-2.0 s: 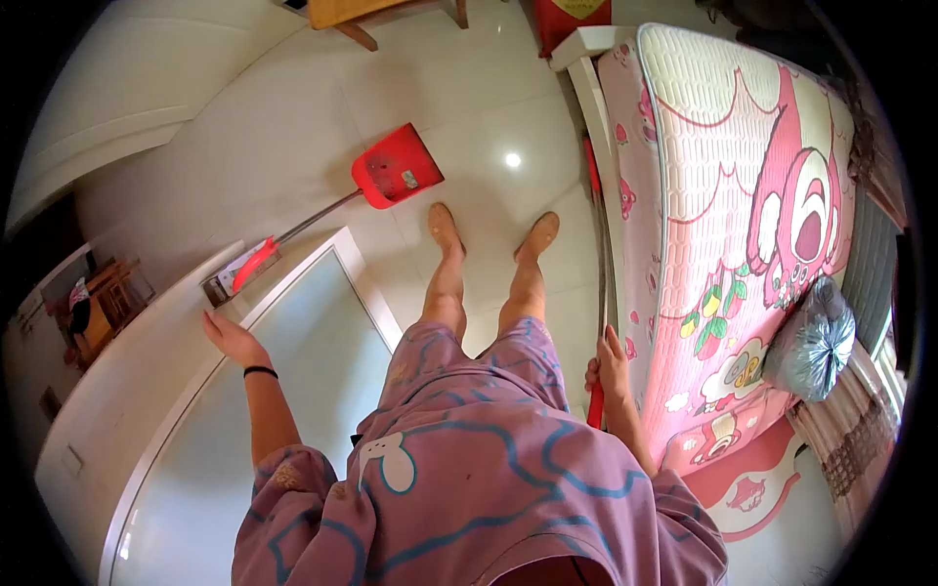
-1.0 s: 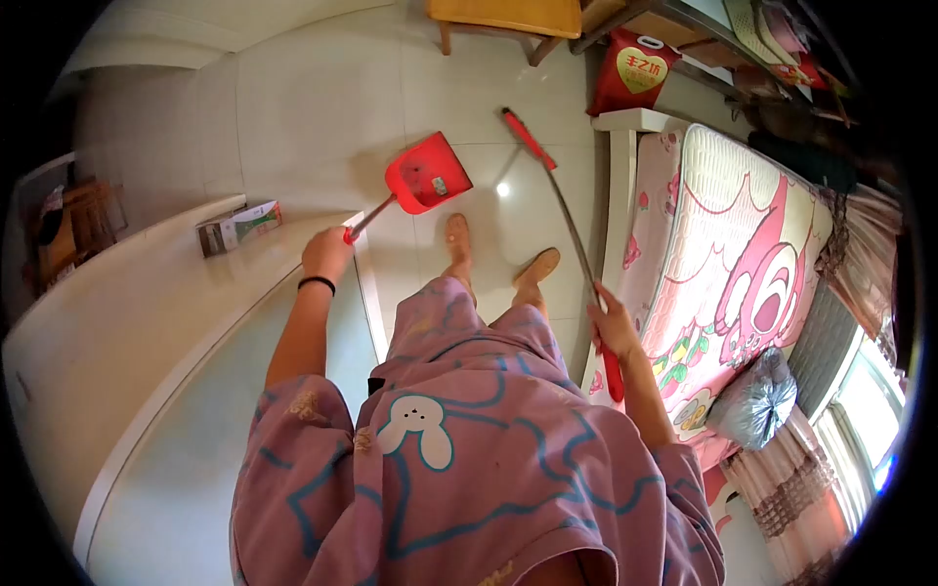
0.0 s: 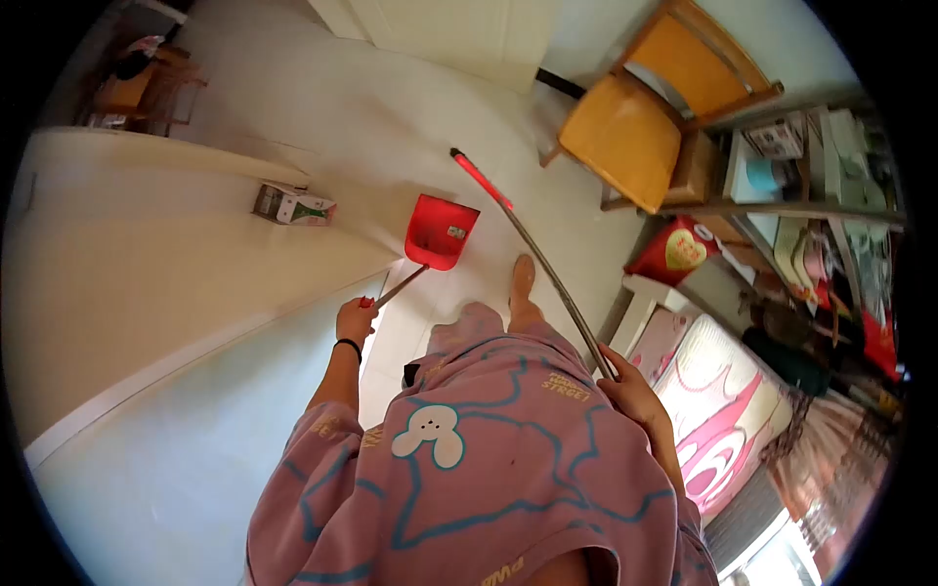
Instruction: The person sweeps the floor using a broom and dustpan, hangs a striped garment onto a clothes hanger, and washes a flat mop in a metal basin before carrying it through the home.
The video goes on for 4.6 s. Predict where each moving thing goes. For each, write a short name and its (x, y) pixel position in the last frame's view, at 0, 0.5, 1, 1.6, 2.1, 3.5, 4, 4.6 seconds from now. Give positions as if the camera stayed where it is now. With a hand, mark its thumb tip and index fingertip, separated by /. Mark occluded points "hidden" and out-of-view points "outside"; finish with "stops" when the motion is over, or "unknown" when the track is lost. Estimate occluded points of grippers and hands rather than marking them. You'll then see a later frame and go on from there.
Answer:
red long-handled dustpan: (438, 233) (367, 130) (289, 76) (211, 65) (181, 74) (168, 135) (149, 146) (159, 150)
red broom with metal handle: (553, 278) (504, 109) (382, 34) (246, 47) (208, 69) (237, 15) (211, 62) (217, 77)
left hand: (374, 309)/(373, 307) (334, 227)/(332, 226) (254, 126)/(255, 131) (183, 92)/(185, 96) (163, 81)/(163, 86) (167, 91)/(166, 100) (157, 114)/(157, 122) (151, 141)/(151, 146)
right hand: (603, 385)/(602, 348) (528, 134)/(532, 127) (390, 37)/(392, 38) (235, 66)/(240, 63) (203, 81)/(208, 79) outside/(249, 4) (226, 33)/(231, 39) (229, 56)/(234, 59)

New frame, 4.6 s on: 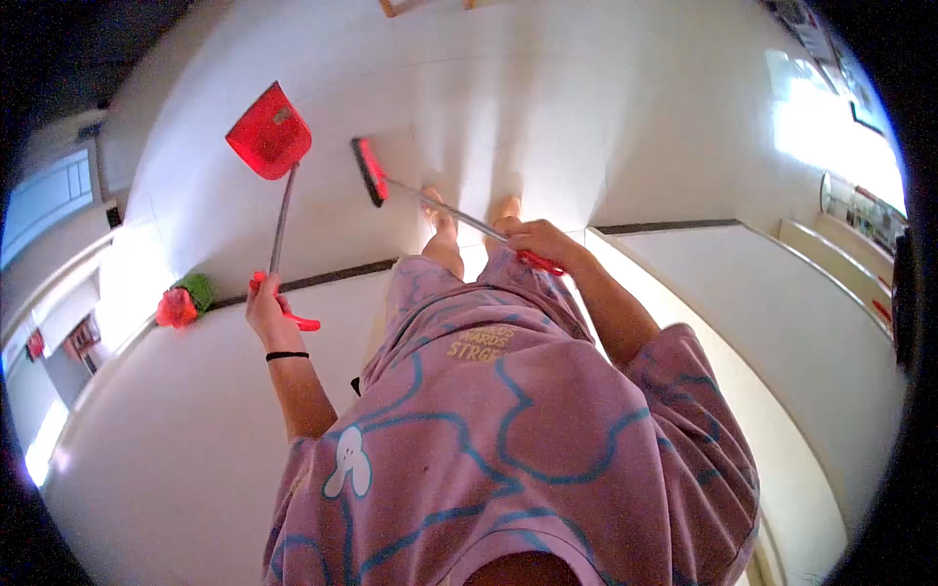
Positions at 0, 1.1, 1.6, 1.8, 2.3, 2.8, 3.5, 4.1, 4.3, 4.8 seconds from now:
red long-handled dustpan: (271, 133) (422, 15) outside outside outside (501, 5) (549, 43) (540, 47) (552, 51) (553, 50)
red broom with metal handle: (462, 217) (526, 76) (620, 128) (586, 36) (544, 5) (582, 113) (655, 160) (588, 188) (608, 200) (541, 128)
left hand: (272, 275)/(266, 273) (334, 145)/(324, 143) (337, 79)/(332, 78) (331, 53)/(328, 54) (321, 7)/(321, 7) outside outside outside (501, 0)/outside (517, 6)/(508, 3)
right hand: (511, 246)/(507, 243) (553, 116)/(547, 122) (641, 193)/(633, 192) (604, 90)/(595, 94) (550, 36)/(538, 43) (574, 176)/(567, 182) (628, 165)/(625, 166) (546, 255)/(559, 250) (572, 219)/(578, 225) (498, 192)/(505, 193)

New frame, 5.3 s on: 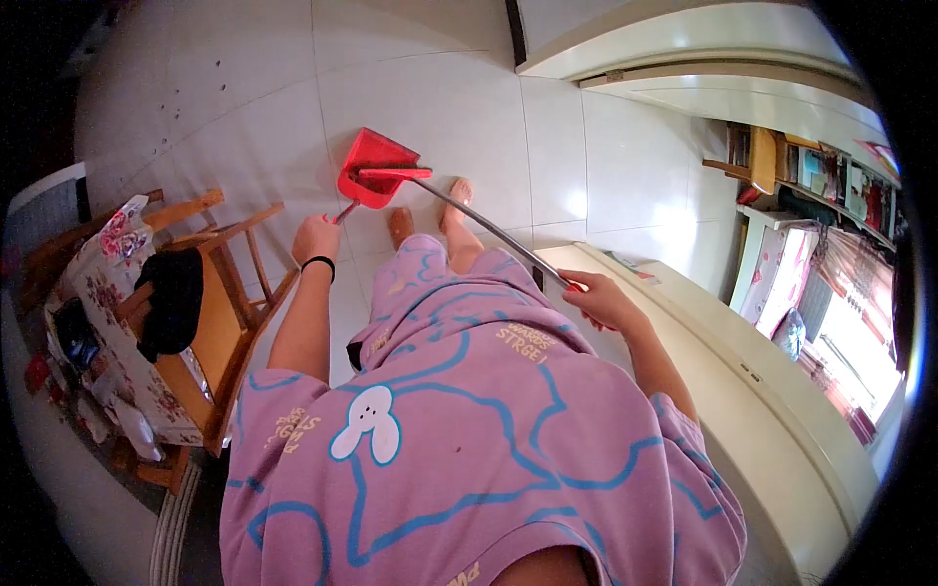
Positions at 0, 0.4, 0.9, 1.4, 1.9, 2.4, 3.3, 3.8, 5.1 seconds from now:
red long-handled dustpan: (375, 167) (378, 171) (386, 168) (383, 180) (364, 244) (366, 254) (329, 166) (242, 29) hidden
red broom with metal handle: (495, 231) (491, 210) (505, 198) (461, 148) (490, 212) (520, 258) (440, 152) outside hidden
left hand: (331, 219)/(326, 224) (331, 223)/(324, 229) (326, 222)/(319, 227) (329, 244)/(325, 249) (327, 327)/(326, 325) (328, 322)/(324, 318) (299, 294)/(295, 287) (242, 132)/(238, 131) unknown
right hand: (569, 294)/(559, 273) (543, 274)/(537, 248) (563, 262)/(555, 238) (519, 198)/(507, 177) (565, 267)/(555, 249) (546, 319)/(547, 296) (543, 255)/(533, 220) outside unknown

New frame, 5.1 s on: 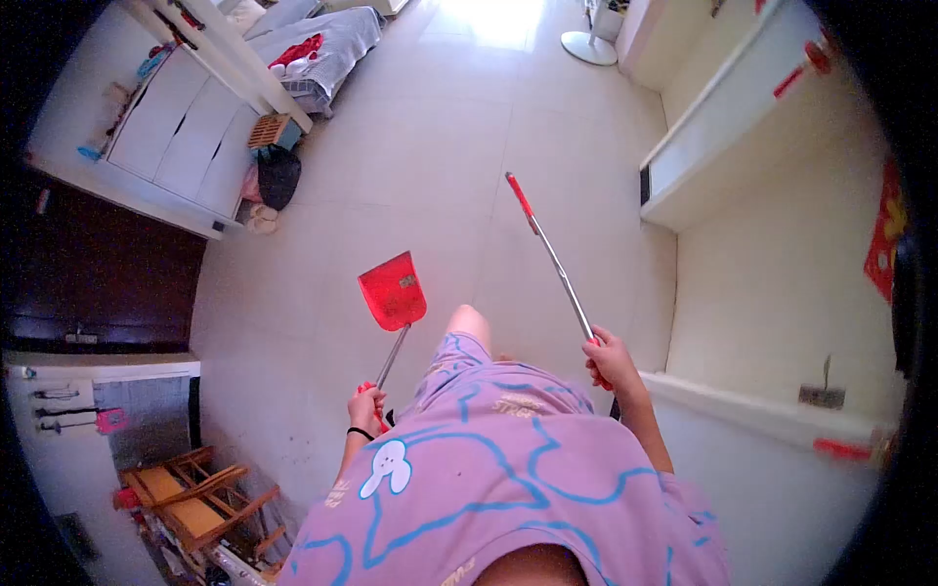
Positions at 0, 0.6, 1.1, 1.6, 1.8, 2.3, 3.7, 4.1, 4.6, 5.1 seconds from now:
red long-handled dustpan: (393, 292) (399, 205) (381, 198) (363, 203) (360, 203) (352, 207) (355, 216) (349, 209) stops
red broom with metal handle: (564, 281) (538, 141) (437, 79) (329, 98) (315, 106) (332, 113) (325, 101) (310, 116) stops
left hand: (380, 392)/(375, 385) (401, 249)/(397, 246) (405, 204)/(399, 205) (362, 195)/(359, 197) (350, 192)/(348, 194) (334, 192)/(331, 193) (337, 205)/(340, 207) (334, 193)/(334, 193) (336, 192)/(335, 193) (332, 200)/(332, 200)
right hand: (587, 347)/(590, 330) (585, 177)/(585, 172) (486, 79)/(479, 81) (343, 100)/(344, 104) (328, 109)/(331, 112) (367, 82)/(357, 93) (356, 62)/(353, 70) (335, 102)/(334, 104) (332, 74)/(325, 83) (332, 86)/(330, 92)

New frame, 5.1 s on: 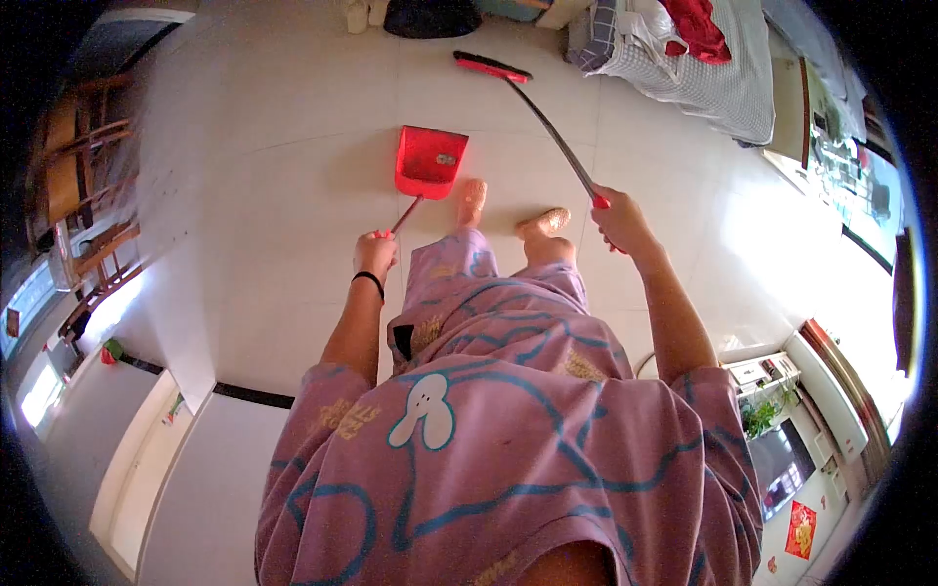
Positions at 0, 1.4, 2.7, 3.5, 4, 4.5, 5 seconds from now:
red long-handled dustpan: (429, 163) (360, 155) (368, 162) stops
red broom with metal handle: (557, 139) (321, 50) (383, 82) (387, 77) stops
left hand: (390, 239)/(389, 240) (308, 242)/(309, 236) (413, 76)/(418, 77) (414, 70)/(420, 68) stops
right hand: (598, 212)/(591, 192) (385, 47)/(381, 41) (463, 57)/(470, 61) (477, 66)/(472, 54) (467, 57)/(469, 47) (475, 63)/(472, 56) (458, 56)/(460, 42)

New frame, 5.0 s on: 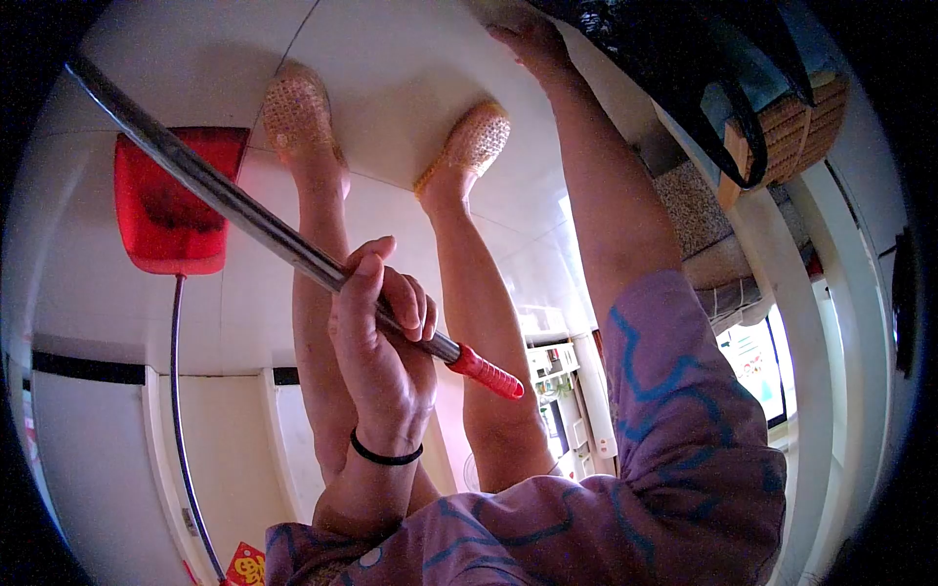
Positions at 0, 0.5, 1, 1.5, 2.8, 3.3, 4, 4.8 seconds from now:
red broom with metal handle: (249, 214) (245, 213) (245, 215) (224, 196) (98, 144) (99, 138) (57, 143) (68, 157)
left hand: (364, 261)/(390, 242) (367, 261)/(394, 244) (367, 262)/(393, 247) (370, 266)/(393, 250) (195, 242)/(205, 263) (188, 241)/(202, 251) (136, 260)/(168, 269) (133, 296)/(173, 311)

